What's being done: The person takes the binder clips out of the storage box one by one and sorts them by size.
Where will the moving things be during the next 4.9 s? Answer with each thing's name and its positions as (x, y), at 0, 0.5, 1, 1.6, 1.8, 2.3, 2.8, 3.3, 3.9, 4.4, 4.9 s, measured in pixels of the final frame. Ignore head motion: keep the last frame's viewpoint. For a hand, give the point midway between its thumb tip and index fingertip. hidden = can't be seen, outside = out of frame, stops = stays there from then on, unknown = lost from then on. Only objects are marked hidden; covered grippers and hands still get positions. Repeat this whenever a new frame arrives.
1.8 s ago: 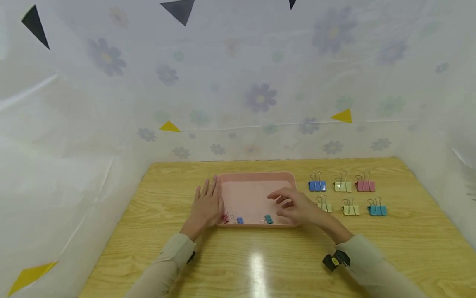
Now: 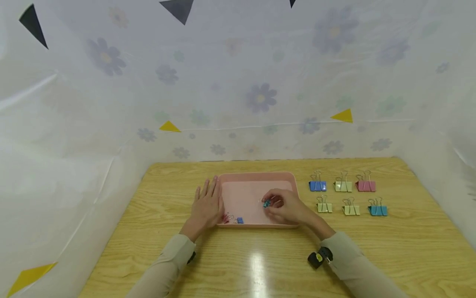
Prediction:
small teal binder clip: (266, 204) (272, 203) (278, 208) (288, 213) (293, 216) (310, 221) (321, 225) (328, 227) stops
right hand: (267, 207) (271, 205) (278, 209) (290, 213) (294, 215) (313, 221) (326, 225) (332, 225) (332, 226) (327, 215) (307, 206)

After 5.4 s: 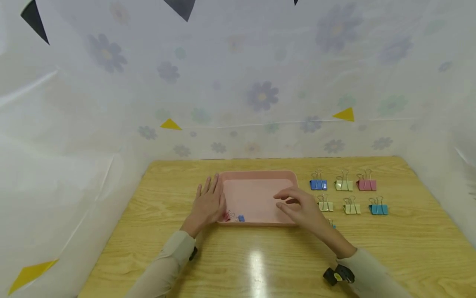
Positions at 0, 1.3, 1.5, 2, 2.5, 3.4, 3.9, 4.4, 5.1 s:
small blue binder clip: (241, 219) (241, 219) (241, 219) (242, 217) (245, 212) (250, 208) (259, 209) (273, 214) (301, 223)
right hand: (278, 202) (242, 215) (242, 216) (243, 217) (244, 217) (250, 209) (258, 210) (274, 214) (304, 222)

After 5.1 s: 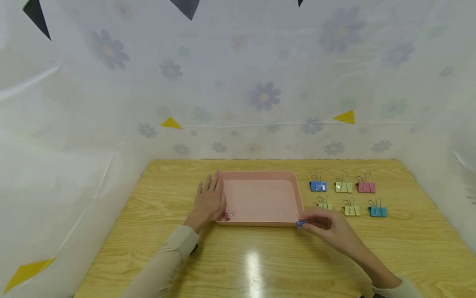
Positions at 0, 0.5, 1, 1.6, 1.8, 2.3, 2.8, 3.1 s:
small blue binder clip: (301, 223) (321, 227) (342, 228) (356, 230) stops
right hand: (304, 223) (324, 227) (347, 227) (362, 231) (361, 232) (360, 230) (358, 221) (341, 215)

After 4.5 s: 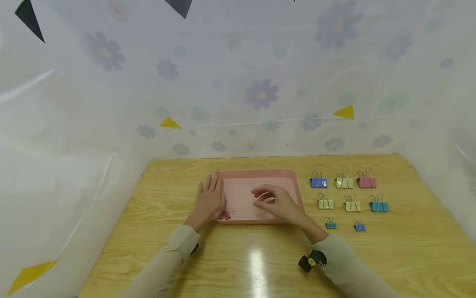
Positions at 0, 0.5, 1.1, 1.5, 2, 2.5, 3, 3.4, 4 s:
small pink binder clip: (228, 215) (228, 215) (228, 215) (228, 215) (228, 214) (235, 209) (243, 207) (250, 206) (266, 208)
right hand: (255, 198) (239, 203) (230, 212) (229, 214) (229, 215) (236, 209) (243, 207) (249, 206) (266, 209)

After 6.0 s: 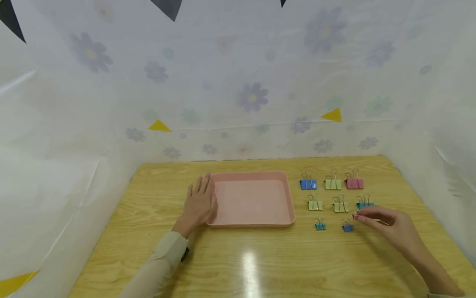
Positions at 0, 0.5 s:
small pink binder clip: (356, 216) (366, 222)
right hand: (361, 217) (370, 222)

